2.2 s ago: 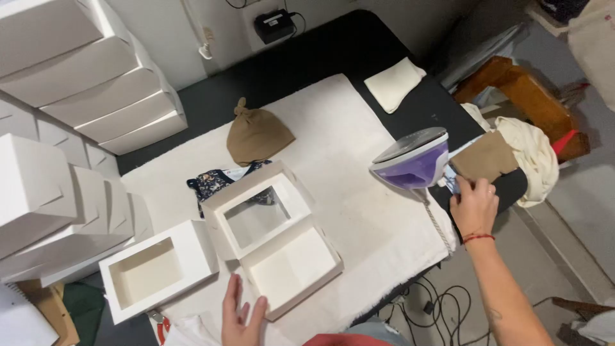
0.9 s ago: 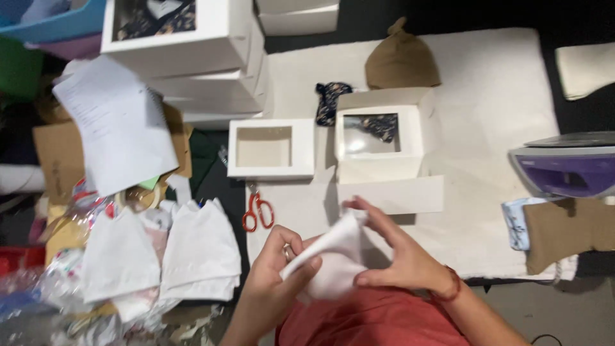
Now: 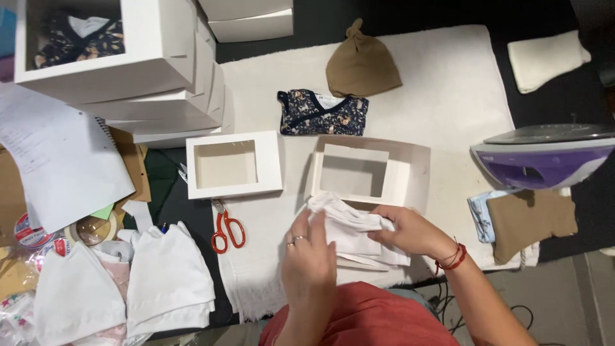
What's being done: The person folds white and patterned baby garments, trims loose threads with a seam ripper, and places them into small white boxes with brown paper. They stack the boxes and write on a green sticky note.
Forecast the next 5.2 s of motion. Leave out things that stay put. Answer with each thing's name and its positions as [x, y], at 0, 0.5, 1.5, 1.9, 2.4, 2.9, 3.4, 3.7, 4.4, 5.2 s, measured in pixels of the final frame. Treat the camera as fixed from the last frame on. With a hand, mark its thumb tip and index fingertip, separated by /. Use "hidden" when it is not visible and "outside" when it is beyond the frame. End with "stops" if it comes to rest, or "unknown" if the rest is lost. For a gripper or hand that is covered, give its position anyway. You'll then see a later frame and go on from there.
white baby pants: [356, 234] [347, 249] [299, 284] [300, 278] [291, 278] [295, 278] [297, 281] [335, 275] stops
left hand: [327, 243]/[321, 212] [304, 246]/[306, 238] [225, 290]/[221, 296] [223, 292]/[221, 295] [227, 296]/[218, 303] [224, 302]/[230, 301] [226, 312]/[233, 306] [334, 311]/[323, 287] [349, 275]/[342, 253] [359, 285]/[355, 266]
right hand: [369, 233]/[370, 229] [391, 263]/[378, 239] [361, 302]/[344, 280] [371, 299]/[358, 296] [313, 303]/[301, 290] [300, 319]/[299, 315] [370, 295]/[367, 306] [373, 261]/[367, 250] [405, 299]/[415, 304] [371, 280]/[378, 257]

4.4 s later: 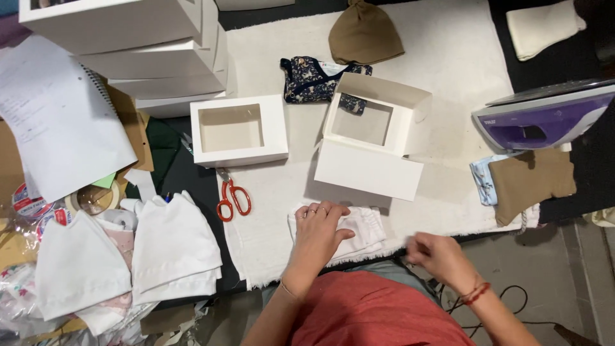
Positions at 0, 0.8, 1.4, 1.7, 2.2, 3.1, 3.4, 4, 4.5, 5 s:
white baby pants: [341, 234] [341, 235] [340, 234] [342, 235] [339, 233] [339, 236] [339, 236] [335, 237] [336, 236] [354, 227]
left hand: [352, 233]/[345, 212] [363, 242]/[358, 225] [349, 242]/[344, 243] [364, 240]/[342, 241] [351, 236]/[348, 230] [336, 227]/[342, 226] [336, 227]/[343, 227] [337, 230]/[349, 228] [333, 228]/[344, 220] [322, 227]/[326, 221]
right hand: [407, 258]/[417, 261] [374, 237]/[380, 216] [368, 233]/[367, 231] [375, 229]/[374, 225] [446, 217]/[448, 213] [365, 237]/[358, 223] [365, 234]/[359, 222] [352, 241]/[346, 231] [354, 229]/[350, 227] [262, 216]/[258, 209]

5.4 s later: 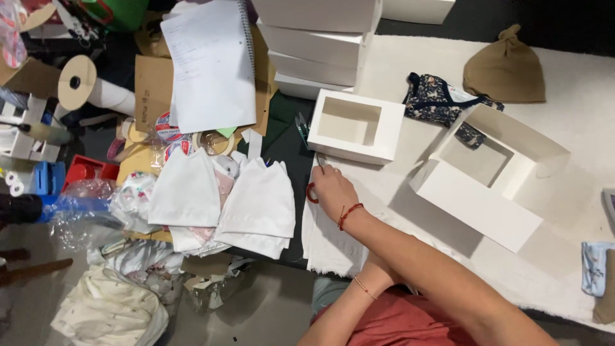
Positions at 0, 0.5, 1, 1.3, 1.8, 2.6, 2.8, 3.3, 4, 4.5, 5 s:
white baby pants: hidden hidden hidden [426, 283] [406, 251] [412, 255] [411, 254] [410, 252] stops
green thread snips: [303, 129] [301, 129] [295, 164] [371, 221] [443, 253] [458, 264] [444, 276] [443, 275] [434, 267] [434, 266] [441, 263]
left hand: [388, 227]/[390, 221] [380, 218]/[378, 212] [416, 249]/[406, 235] [418, 252]/[412, 237] [417, 255]/[414, 256] [407, 254]/[407, 260] [407, 253]/[406, 258] [408, 252]/[407, 259] stops
right hand: [318, 189]/[321, 181] [304, 149]/[299, 136] [307, 170]/[306, 168] [374, 232]/[374, 225] [435, 268]/[429, 256] [448, 268]/[443, 258] [443, 278]/[442, 279] [432, 279]/[432, 276] [425, 274]/[432, 268] [426, 272]/[431, 267] [421, 267]/[422, 249]

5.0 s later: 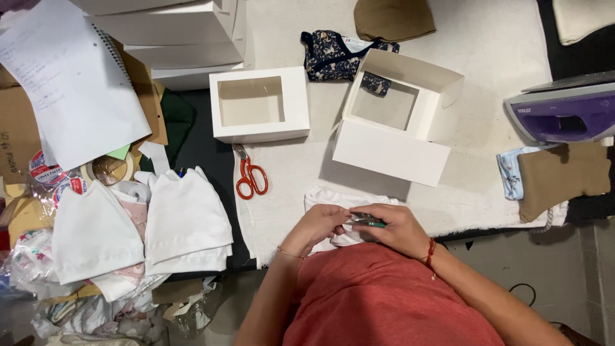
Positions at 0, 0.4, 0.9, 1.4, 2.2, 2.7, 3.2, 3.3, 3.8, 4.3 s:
white baby pants: [348, 211] [357, 218] [355, 222] [352, 219] [355, 218] [354, 218] [348, 216] [347, 215] [346, 213] [351, 214]
green thread snips: [366, 220] [479, 215] [476, 203] [476, 203] [476, 203] [472, 201] [382, 221] [377, 226] [379, 221] [393, 200]
left hand: [348, 214]/[352, 219] [346, 224]/[358, 213] [331, 256]/[330, 226] [357, 233]/[350, 222] [348, 230]/[353, 236] [334, 223]/[341, 226] [345, 235]/[351, 231] [351, 242]/[354, 232] [347, 242]/[352, 230] [346, 240]/[351, 234]
right hand: [355, 228]/[352, 210] [471, 210]/[486, 231] [397, 216]/[395, 209] [358, 250]/[359, 223] [365, 228]/[362, 242] [465, 208]/[473, 197] [374, 231]/[371, 208] [355, 238]/[349, 215] [359, 234]/[355, 208] [382, 209]/[379, 187]

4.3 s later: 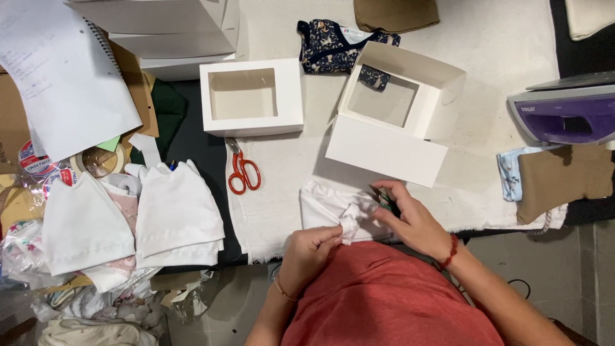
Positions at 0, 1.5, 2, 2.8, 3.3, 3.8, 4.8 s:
white baby pants: [344, 211] [346, 215] [331, 213] [341, 213] [340, 214] [341, 215] [344, 219]
green thread snips: [386, 201] [443, 199] [455, 202] stops
left hand: [338, 239]/[343, 232] [342, 228]/[334, 231] [330, 221]/[328, 219] [317, 222]/[310, 218] [311, 236]/[312, 226] [312, 235]/[314, 225] [337, 236]/[331, 229]
right hand: [375, 208]/[374, 185] [435, 208]/[446, 190] [336, 222]/[321, 210] [375, 199]/[368, 198] [376, 237]/[370, 225] [375, 210]/[368, 205] [346, 234]/[341, 193]

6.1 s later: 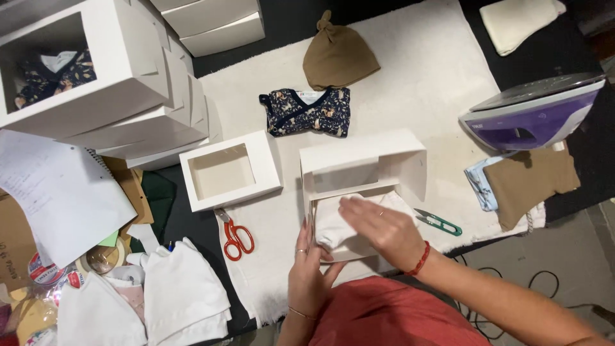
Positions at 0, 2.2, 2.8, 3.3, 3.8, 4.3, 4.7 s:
white baby pants: [351, 221] [374, 220] stops
white baby hat: [184, 293] [165, 305] [142, 327] [262, 283] [309, 274] [349, 262] [372, 277]
left hand: [345, 262]/[326, 263] [224, 313]/[209, 293] [158, 335]/[155, 336] [203, 327]/[222, 278] [279, 295]/[256, 291] [312, 279]/[315, 246] [338, 280]/[332, 262]
right hand: [354, 218]/[340, 211] [439, 189]/[435, 174] [441, 212]/[434, 204] [319, 258]/[310, 234] [337, 262]/[328, 243] [380, 260]/[377, 228] [411, 279]/[405, 268]

